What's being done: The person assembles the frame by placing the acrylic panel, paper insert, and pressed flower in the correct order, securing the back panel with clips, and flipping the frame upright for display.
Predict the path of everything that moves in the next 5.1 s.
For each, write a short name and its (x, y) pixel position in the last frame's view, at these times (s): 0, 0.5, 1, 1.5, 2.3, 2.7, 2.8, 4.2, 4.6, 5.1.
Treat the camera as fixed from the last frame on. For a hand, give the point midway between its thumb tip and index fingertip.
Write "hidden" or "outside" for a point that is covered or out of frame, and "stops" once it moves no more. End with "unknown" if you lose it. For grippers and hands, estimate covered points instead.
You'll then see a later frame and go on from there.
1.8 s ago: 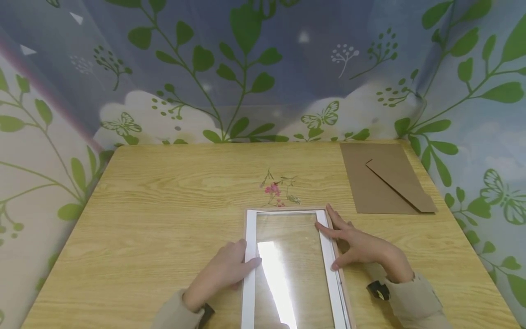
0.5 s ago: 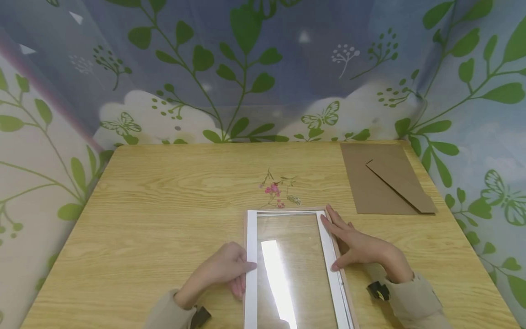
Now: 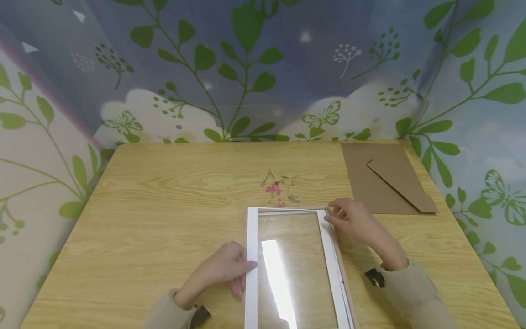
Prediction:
left hand: (253, 263) (253, 266) (250, 262) (252, 267) (251, 268) (251, 272) (249, 277) (251, 248) (257, 245) (257, 245)
right hand: (323, 210) (316, 209) (317, 209) (318, 210) (317, 211) (320, 217) (321, 222) (321, 229) stops

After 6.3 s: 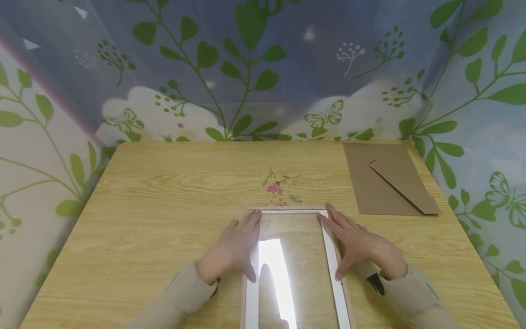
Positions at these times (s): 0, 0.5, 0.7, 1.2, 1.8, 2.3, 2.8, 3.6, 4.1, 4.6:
left hand: (259, 244) (259, 244) (259, 250) (258, 284) (257, 280) unknown

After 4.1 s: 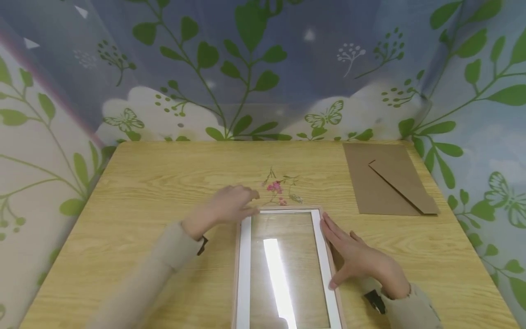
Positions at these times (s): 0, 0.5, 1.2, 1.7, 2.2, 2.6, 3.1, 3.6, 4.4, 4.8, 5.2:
pressed leafy sprig with pale pink bud: (270, 175) (270, 175) (268, 177) (264, 180) (258, 180) (269, 209) (277, 230) stops
left hand: (259, 204) (270, 169) (265, 172) (251, 178) (245, 178) (253, 205) (268, 220) (271, 217) (265, 196) (265, 197) (262, 190)

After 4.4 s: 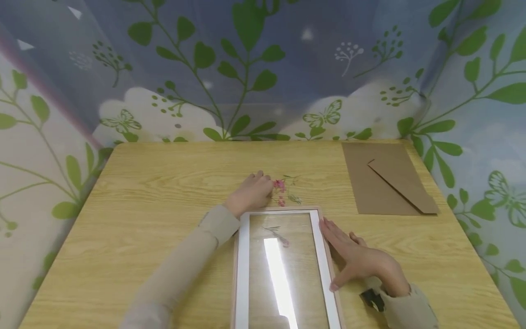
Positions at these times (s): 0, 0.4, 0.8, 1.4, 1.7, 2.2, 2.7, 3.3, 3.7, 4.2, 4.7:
pressed bright pink flower cluster: (279, 190) (279, 190) (276, 189) (283, 208) (291, 234) (300, 254) (300, 249) stops
left hand: (264, 196) (263, 198) (260, 190) (264, 204) (272, 230) (282, 252) (282, 247) (280, 226) (289, 185) (289, 175) (287, 178)

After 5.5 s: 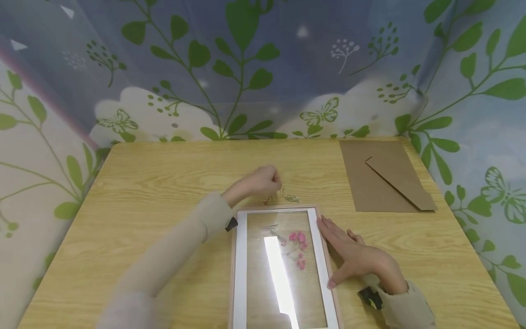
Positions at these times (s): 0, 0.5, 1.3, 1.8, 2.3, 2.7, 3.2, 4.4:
pressed stem with dark red bud: (272, 196) (269, 236) (259, 258) (260, 258) (259, 264) stops
left hand: (273, 185) (271, 223) (262, 245) (265, 247) (263, 245) (271, 244) (267, 250) (283, 186)

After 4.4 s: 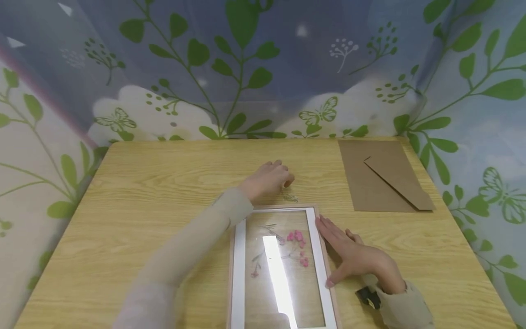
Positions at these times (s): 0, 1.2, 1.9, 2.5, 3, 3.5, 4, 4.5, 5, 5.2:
pink picture frame with clear panel: (281, 267) (281, 267) (281, 267) (281, 267) (281, 267) (281, 267) (280, 269) (280, 263) (279, 255) (277, 249)
white paper mat insert: (281, 267) (281, 267) (281, 267) (281, 267) (281, 267) (281, 267) (280, 269) (280, 263) (279, 255) (277, 249)
pressed white-green flower sprig: (289, 196) (288, 191) (289, 228) (291, 283) (290, 285) (282, 279) stops
left hand: (282, 185) (279, 192) (283, 229) (282, 269) (281, 267) (243, 246) (235, 259) (235, 256) (236, 249) (236, 244)

